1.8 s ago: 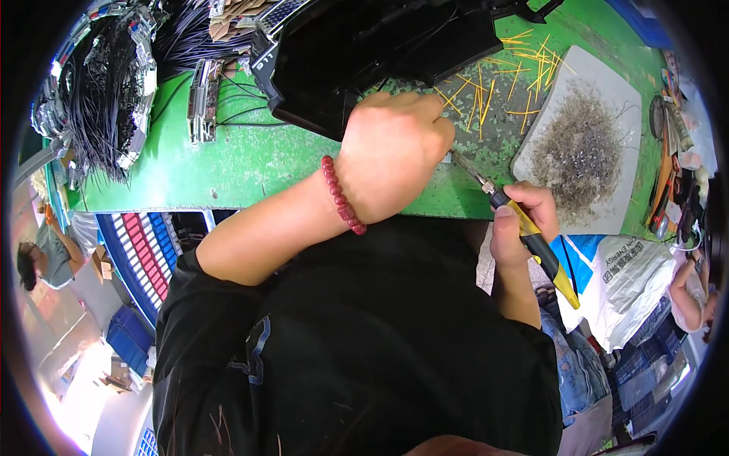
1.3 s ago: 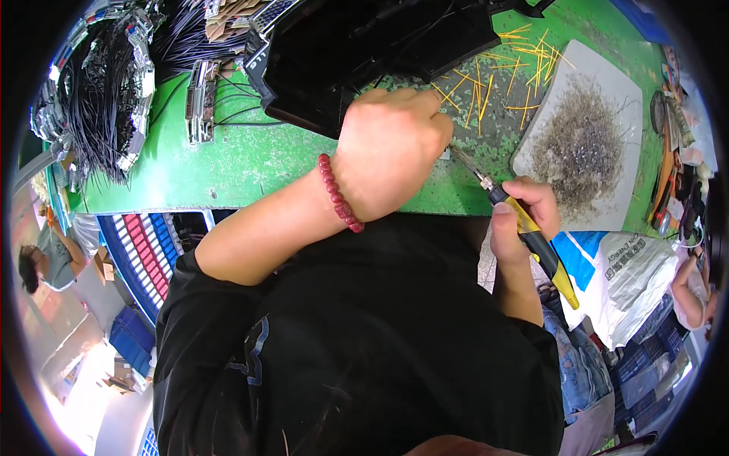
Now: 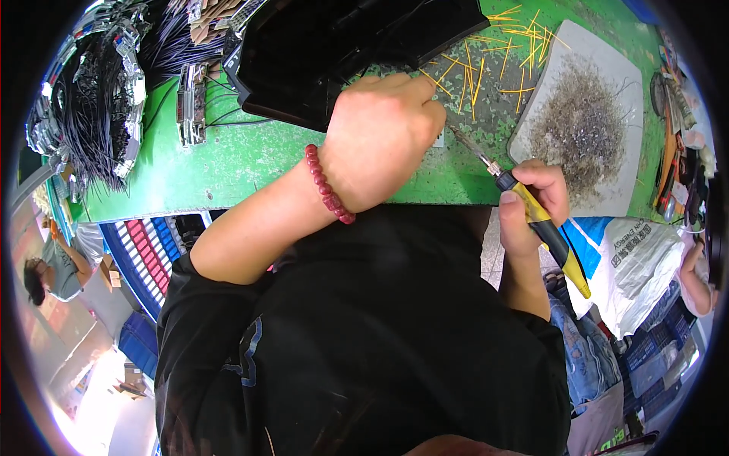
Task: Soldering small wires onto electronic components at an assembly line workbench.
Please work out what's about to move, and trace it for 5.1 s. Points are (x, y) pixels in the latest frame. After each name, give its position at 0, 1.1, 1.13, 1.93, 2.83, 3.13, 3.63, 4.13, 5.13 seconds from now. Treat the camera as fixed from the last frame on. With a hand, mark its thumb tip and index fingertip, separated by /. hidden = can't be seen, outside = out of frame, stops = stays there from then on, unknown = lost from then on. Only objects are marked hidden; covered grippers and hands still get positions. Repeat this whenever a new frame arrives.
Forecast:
yellow and black soldering iron: (535, 212) (514, 192) (508, 190) (531, 200) (626, 234) (625, 228) (541, 218) (523, 209) (528, 193)
small white circuit board: (439, 139) (436, 136) (435, 135) (438, 131) (423, 129) (423, 129) (435, 131) stops
left hand: (427, 122)/(417, 125) (427, 121)/(417, 125) (426, 120)/(416, 124) (426, 116)/(421, 123) (411, 119)/(405, 124) (408, 120)/(400, 126) (420, 117)/(413, 122) stops
right hand: (500, 191)/(517, 174) (482, 171)/(504, 143) (477, 164)/(492, 142) (506, 185)/(510, 137) (625, 202)/(629, 202) (623, 197)/(627, 196) (515, 202)/(532, 182) (492, 197)/(506, 175) (496, 170)/(511, 134)

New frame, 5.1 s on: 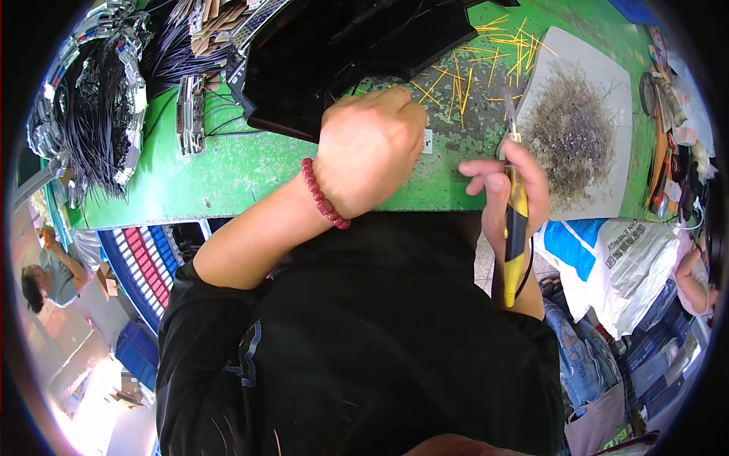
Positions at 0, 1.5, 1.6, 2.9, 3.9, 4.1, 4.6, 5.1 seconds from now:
yellow and black soldering iron: (516, 197) (469, 172) (470, 174) (526, 186) (506, 189) (505, 191) (524, 220) (512, 220)
small white circuit board: (426, 141) (429, 135) (429, 134) hidden hidden (439, 129) stops
left hand: (412, 127)/(405, 131) (397, 104)/(470, 107) (401, 118)/(468, 119) (435, 161)/(437, 154) (432, 169)/(427, 156) (424, 157)/(420, 150) (416, 142)/(420, 137) (416, 142)/(416, 138)
right hand: (485, 176)/(498, 141) (448, 148)/(449, 135) (448, 148)/(450, 134) (465, 178)/(507, 130) (451, 169)/(483, 150) (468, 163)/(490, 140) (513, 213)/(514, 173) (487, 206)/(500, 190)

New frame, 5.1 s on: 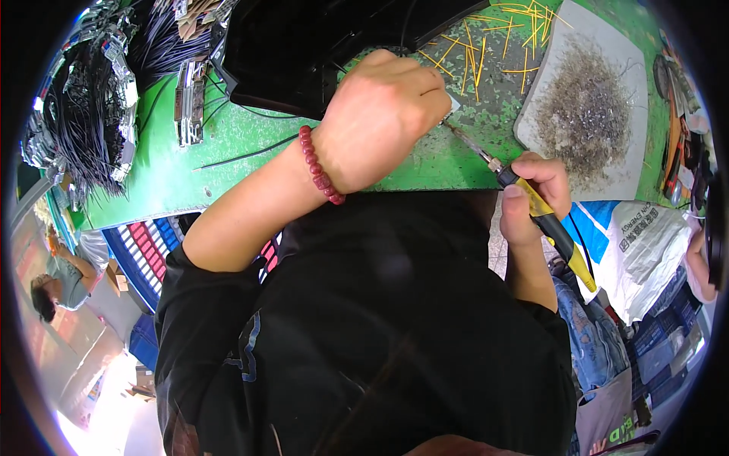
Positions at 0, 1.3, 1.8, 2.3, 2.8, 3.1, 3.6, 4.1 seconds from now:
yellow and black soldering iron: (532, 201) (530, 200) (537, 196) (535, 183) (487, 138) (544, 145) (655, 148) (614, 189)
small white circuit board: (452, 105) hidden hidden (454, 105) (450, 113) (453, 109) (576, 47) (583, 92)
silver strip with black wires: (190, 104) (190, 104) (190, 104) (190, 104) (190, 104) (190, 104) outside outside
left hand: (427, 117)/(428, 111) (431, 114)/(435, 110) (430, 113)/(436, 109) (429, 115)/(431, 109) (432, 117)/(434, 102) (406, 122)/(441, 69) (234, 66)/(269, 18) outside
right hand: (505, 185)/(518, 168) (501, 186)/(515, 169) (514, 186)/(524, 166) (511, 166)/(527, 123) (459, 130)/(453, 111) (453, 118)/(510, 81) (586, 63)/(656, 69) (599, 112)/(629, 114)

